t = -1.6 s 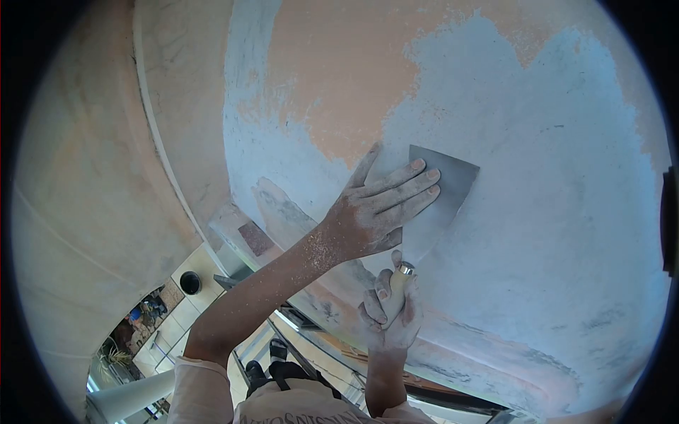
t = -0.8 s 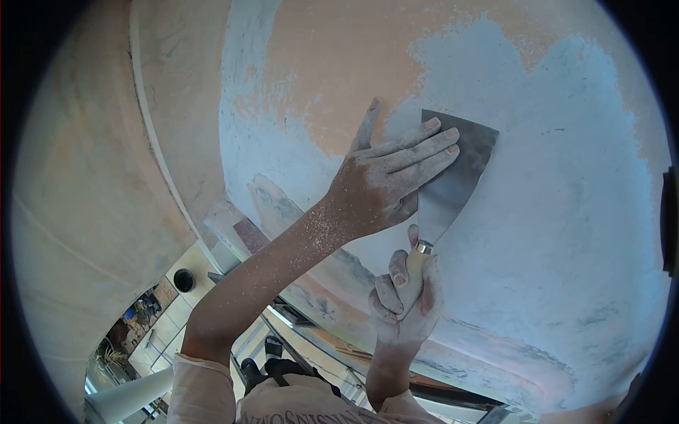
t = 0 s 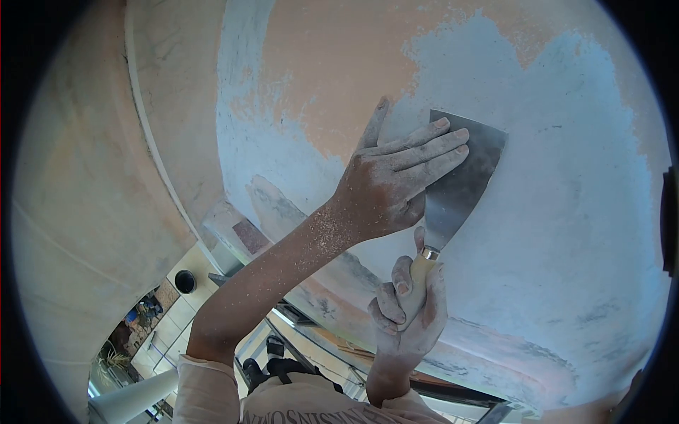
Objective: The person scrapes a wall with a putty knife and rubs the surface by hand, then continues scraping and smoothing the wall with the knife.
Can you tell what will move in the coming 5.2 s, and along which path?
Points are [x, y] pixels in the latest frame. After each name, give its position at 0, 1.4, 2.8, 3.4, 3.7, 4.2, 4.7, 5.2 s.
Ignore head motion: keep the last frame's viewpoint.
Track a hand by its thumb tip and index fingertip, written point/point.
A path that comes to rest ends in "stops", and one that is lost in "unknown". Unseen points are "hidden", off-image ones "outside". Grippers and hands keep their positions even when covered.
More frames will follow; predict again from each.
wide metal putty knife with wooden handle: [450, 201] [428, 169] [420, 182] [424, 191] [426, 183] [432, 188] [436, 182] [444, 193]
left hand: [434, 181]/[462, 162] [409, 143]/[437, 126] [385, 142]/[422, 120] [401, 151]/[429, 128] [393, 146]/[432, 120] [413, 137]/[438, 117] [413, 134]/[444, 108] [418, 141]/[450, 118]
right hand: [441, 268]/[418, 233] [424, 241]/[394, 206] [419, 236]/[400, 206] [421, 243]/[404, 210] [424, 241]/[407, 207] [433, 246]/[409, 208] [436, 239]/[415, 202] [444, 249]/[422, 213]

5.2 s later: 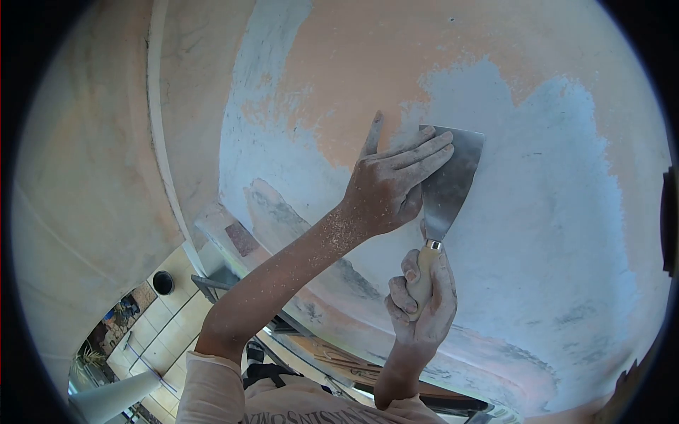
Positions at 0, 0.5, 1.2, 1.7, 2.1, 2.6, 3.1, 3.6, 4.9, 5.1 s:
wide metal putty knife with wooden handle: [443, 204] [443, 207] [442, 200] [441, 195] [442, 193] [441, 190] [450, 181] [450, 175] [452, 177] [446, 159]
left hand: [424, 160]/[452, 143] [417, 170]/[449, 148] [416, 199]/[438, 167] [411, 192]/[437, 158] [420, 195]/[437, 156] unknown
right hand: [443, 249]/[424, 220] [443, 254]/[422, 227] [438, 253]/[422, 225] [441, 250]/[422, 222] [440, 250]/[422, 222] [441, 248]/[422, 219] [450, 240]/[429, 204] [448, 241]/[455, 200] [444, 235]/[468, 194] [439, 224]/[463, 184]

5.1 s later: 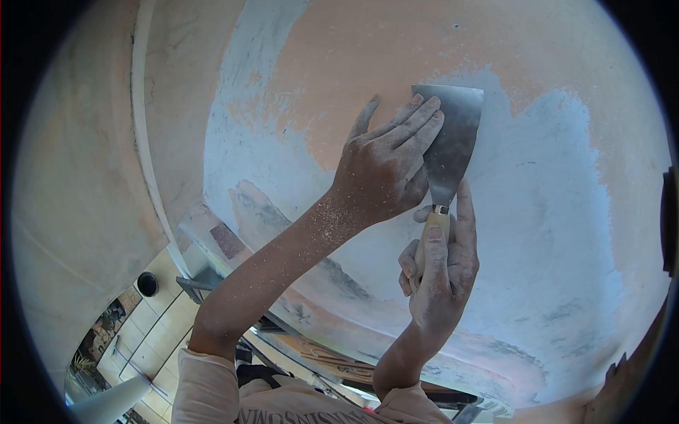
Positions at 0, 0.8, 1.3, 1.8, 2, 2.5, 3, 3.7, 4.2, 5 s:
wide metal putty knife with wooden handle: [445, 167] [437, 175] [435, 172] [429, 178] [428, 202] [431, 206] [423, 184] [431, 171] [446, 190] [444, 177]
left hand: [422, 167]/[441, 131] [414, 168]/[432, 133] [414, 168]/[429, 129] [406, 172]/[422, 137] [408, 179]/[422, 145] [409, 185]/[425, 150] [393, 164]/[418, 136] [403, 154]/[421, 123] [411, 164]/[436, 133] [416, 155]/[432, 122]
right hand: [437, 233]/[459, 192] [427, 243]/[450, 198] [422, 241]/[449, 194] [415, 247]/[444, 200] [415, 256]/[443, 210] [417, 258]/[445, 214] [409, 248]/[440, 202] [417, 235]/[447, 188] [431, 250]/[463, 200] [428, 241]/[460, 190]

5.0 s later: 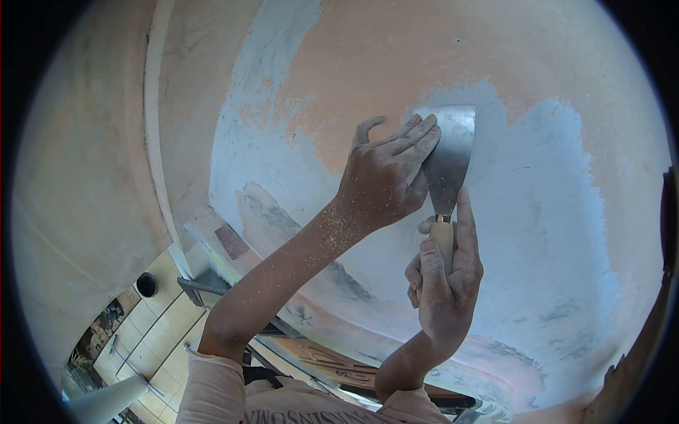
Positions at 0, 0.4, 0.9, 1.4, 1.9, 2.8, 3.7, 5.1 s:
wide metal putty knife with wooden handle: [445, 180] [443, 172] [442, 176] [452, 177] [450, 191] [432, 203] [468, 174] [451, 158]
left hand: [419, 161]/[434, 130] [416, 156]/[433, 127] [414, 158]/[432, 128] [423, 159]/[441, 128] [417, 166]/[439, 137] [401, 173]/[421, 147] [435, 153]/[458, 125] [425, 145]/[447, 117]
right hand: [430, 238]/[460, 192] [431, 236]/[460, 190] [429, 235]/[458, 190] [441, 235]/[469, 188] [438, 244]/[464, 199] [419, 252]/[446, 209] [461, 239]/[484, 193] [429, 222]/[462, 183]

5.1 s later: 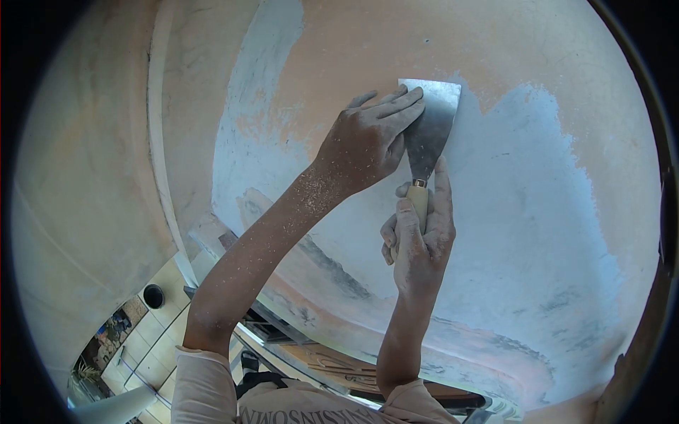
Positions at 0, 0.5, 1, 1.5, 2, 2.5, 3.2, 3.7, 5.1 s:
wide metal putty knife with wooden handle: [425, 149] [490, 264] [480, 280] [376, 260] [367, 240] [375, 234] [377, 238] [377, 233] [373, 233]
left hand: [402, 140]/[420, 112] [455, 203]/[466, 152] [381, 164]/[359, 116] [349, 259]/[349, 236] [354, 241]/[366, 216] [371, 241]/[369, 209] [366, 238]/[367, 208] [364, 234]/[367, 204] [357, 227]/[363, 195]
right hand: [407, 210]/[440, 173] [457, 300]/[486, 284] [449, 316]/[475, 300] [363, 302]/[380, 275] [356, 284]/[370, 255] [371, 276]/[379, 250] [373, 276]/[384, 251] [373, 273]/[383, 248] [372, 268]/[383, 241]

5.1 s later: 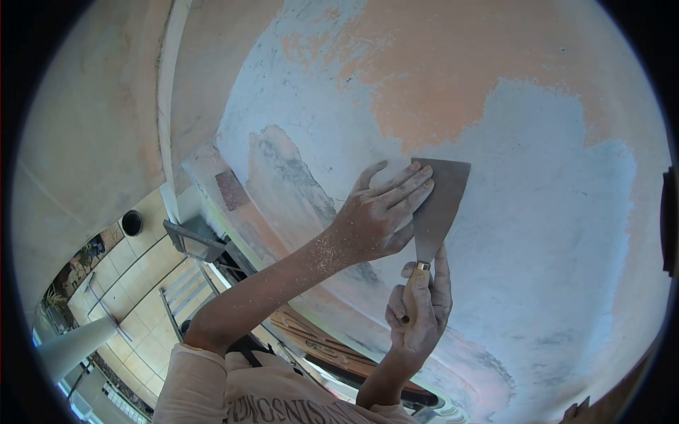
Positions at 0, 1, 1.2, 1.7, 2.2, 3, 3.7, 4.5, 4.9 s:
wide metal putty knife with wooden handle: [432, 227] [418, 220] [414, 212] [418, 214] [418, 212] [416, 212] [408, 203] [431, 218] [435, 223]
left hand: [409, 212]/[432, 177] [397, 209]/[417, 174] [396, 205]/[415, 169] [395, 204]/[418, 173] [394, 204]/[423, 170] [390, 196]/[420, 165] [385, 192]/[412, 161] [404, 206]/[436, 177] [409, 202]/[435, 174]
right hand: [426, 271]/[437, 239] [405, 267]/[422, 234] [401, 264]/[419, 231] [403, 267]/[420, 234] [407, 265]/[423, 231] [402, 260]/[420, 227] [393, 256]/[413, 223] [417, 273]/[432, 239] [421, 270]/[436, 236]

